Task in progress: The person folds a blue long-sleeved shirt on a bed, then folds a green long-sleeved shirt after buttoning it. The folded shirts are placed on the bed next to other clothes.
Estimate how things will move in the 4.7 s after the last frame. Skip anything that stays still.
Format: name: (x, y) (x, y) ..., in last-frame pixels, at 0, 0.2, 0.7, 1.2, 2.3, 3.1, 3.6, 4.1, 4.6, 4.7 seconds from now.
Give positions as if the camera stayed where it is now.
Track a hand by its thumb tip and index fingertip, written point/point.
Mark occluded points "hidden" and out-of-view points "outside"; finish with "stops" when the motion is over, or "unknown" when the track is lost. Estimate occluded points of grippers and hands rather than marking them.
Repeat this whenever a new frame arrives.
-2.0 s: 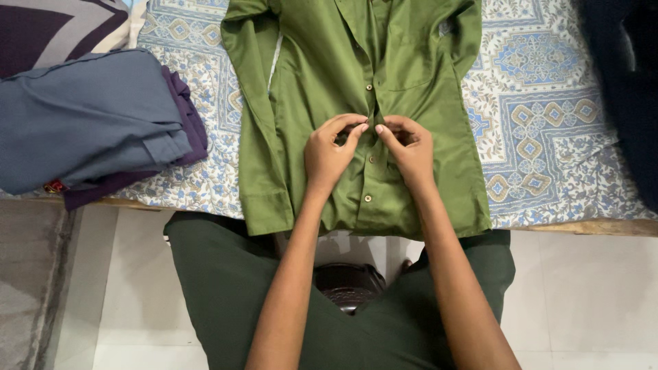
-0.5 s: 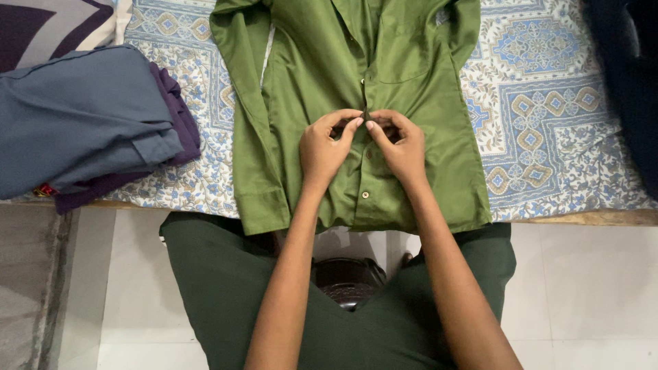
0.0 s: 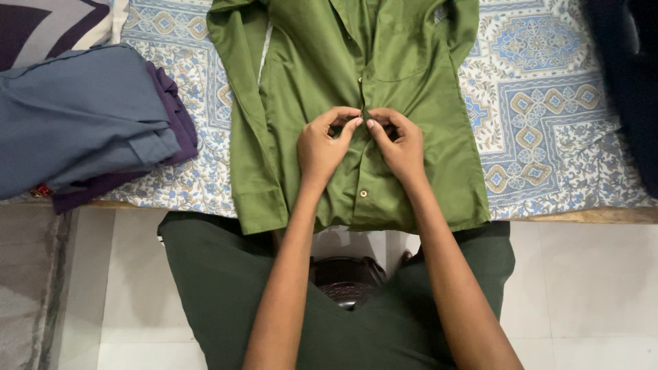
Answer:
green long-sleeved shirt: (356, 90) (355, 89) (359, 89) (360, 90) (355, 89) (353, 87) (358, 86) (355, 108) (347, 119) (345, 113)
left hand: (358, 119)/(354, 112) (357, 118)/(353, 115) (357, 121)/(355, 115) (359, 124)/(357, 115) (359, 123)/(352, 120) (357, 123)/(349, 117) (359, 127)/(351, 122) (291, 162)/(292, 155) (279, 207)/(259, 195) (269, 200)/(253, 191)
right hand: (371, 122)/(371, 114) (372, 123)/(370, 114) (377, 123)/(371, 114) (366, 124)/(371, 117) (364, 124)/(371, 122) (363, 126)/(369, 123) (368, 123)/(369, 122) (373, 139)/(371, 134) (398, 160)/(389, 146) (449, 160)/(456, 137)

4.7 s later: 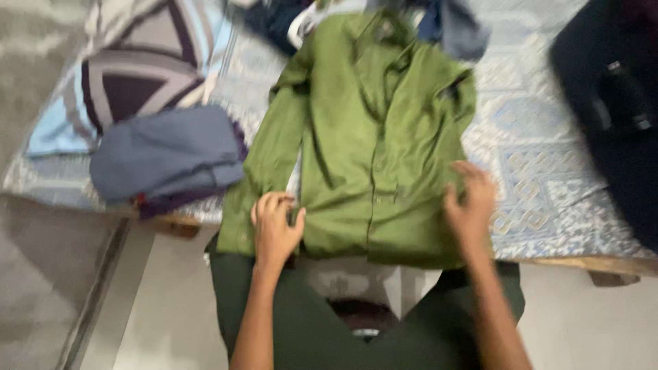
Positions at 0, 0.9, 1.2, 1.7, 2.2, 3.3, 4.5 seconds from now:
green long-sleeved shirt: (368, 146) (381, 125) (371, 137) (370, 135) (373, 138) (369, 137) (367, 136)
left hand: (302, 211)/(290, 203) (290, 176)/(288, 172) (373, 142)/(371, 132) (376, 138)/(375, 128) (376, 138)/(376, 128) (372, 136)/(371, 132) (372, 135)/(368, 134)
right hand: (449, 186)/(454, 168) (501, 197)/(504, 189) (372, 161)/(380, 137) (385, 157)/(387, 152) (375, 147)/(393, 136) (393, 139)/(396, 136) (380, 142)/(384, 137)

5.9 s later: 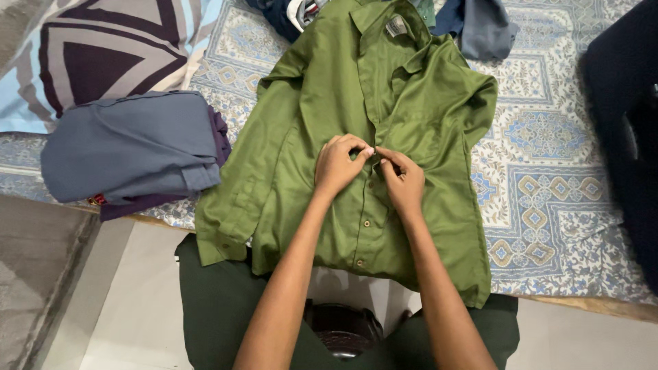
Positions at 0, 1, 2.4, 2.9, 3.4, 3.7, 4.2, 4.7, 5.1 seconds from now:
green long-sleeved shirt: (364, 150) (362, 150) (368, 165) (365, 172) (370, 169) (366, 156) (372, 144) (374, 151) (369, 150)
left hand: (370, 150)/(364, 149) (368, 152)/(365, 150) (328, 233)/(319, 194) (332, 250)/(327, 209) (364, 165)/(360, 147) (375, 125)/(366, 111) (384, 122)/(383, 115) (380, 117)/(379, 115) (384, 121)/(380, 119)
right hand: (383, 161)/(381, 148) (372, 160)/(378, 151) (413, 247)/(429, 211) (413, 254)/(427, 218) (393, 169)/(404, 146) (389, 136)/(399, 126) (401, 126)/(405, 119) (407, 124)/(412, 117) (409, 118)/(410, 122)

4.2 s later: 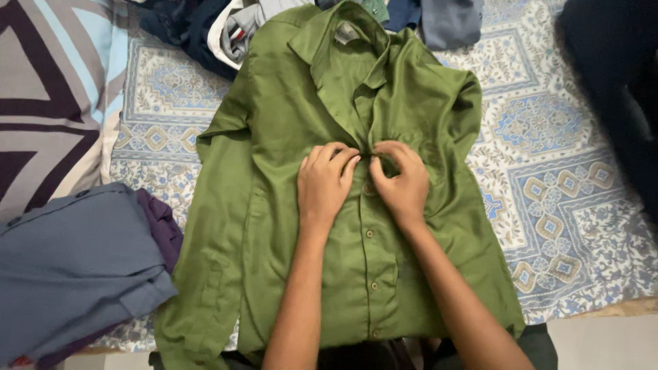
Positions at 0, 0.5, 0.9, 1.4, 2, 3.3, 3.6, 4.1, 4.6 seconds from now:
left hand: (358, 159)/(354, 151) (351, 151)/(349, 148) (357, 152)/(351, 150) (363, 149)/(358, 146) (361, 146)/(361, 143) stops
right hand: (377, 158)/(381, 149) (383, 151)/(387, 142) (384, 145)/(386, 147) (383, 145)/(385, 143) (375, 147)/(376, 142) (393, 148)/(387, 136) (380, 147)/(380, 143) stops

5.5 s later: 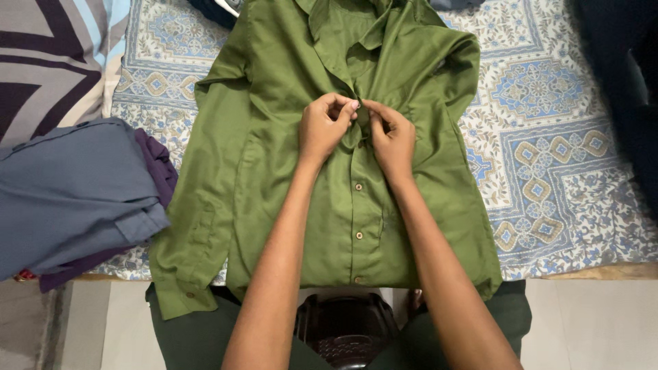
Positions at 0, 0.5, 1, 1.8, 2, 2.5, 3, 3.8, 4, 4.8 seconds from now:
green long-sleeved shirt: (341, 144) (343, 142) (342, 142) (342, 142) (343, 143) (343, 142) (343, 143) (344, 139) (340, 138) (331, 189)
left hand: (355, 101)/(353, 107) (359, 106)/(354, 106) (351, 105)/(350, 105) (351, 106)/(352, 107) (352, 104)/(350, 108) (355, 109)/(349, 106) (356, 104)/(350, 100) (350, 98)/(345, 97) (357, 110)/(347, 93) (273, 307)/(224, 283)
right hand: (373, 113)/(369, 101) (364, 113)/(368, 105) (360, 114)/(363, 107) (363, 116)/(366, 111) (360, 115)/(364, 111) (364, 112)/(368, 110) (363, 111)/(369, 109) (372, 105)/(372, 105) (370, 112)/(369, 105) (463, 293)/(486, 267)

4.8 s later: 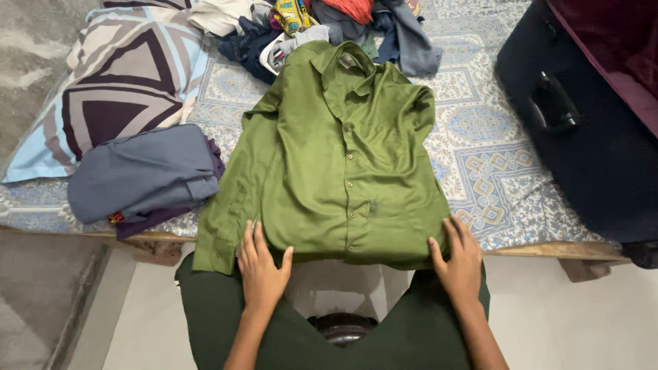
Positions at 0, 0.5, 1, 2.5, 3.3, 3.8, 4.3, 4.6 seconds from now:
green long-sleeved shirt: (338, 157) (342, 162) (349, 177) (344, 159) (345, 156) (341, 161) (337, 156) (336, 161)
left hand: (290, 247)/(257, 222) (284, 248)/(259, 237) (263, 262)/(253, 251) (351, 81)/(347, 68) (356, 100)/(355, 92) (344, 96)/(348, 76) (340, 116)/(341, 111) (342, 139)/(342, 128)
right hand: (432, 240)/(448, 220) (457, 243)/(462, 240) (477, 273)/(484, 260) (383, 58)/(384, 54) (361, 71)/(361, 58) (378, 76)/(377, 72) (366, 123)/(367, 116) (355, 130)/(364, 121)

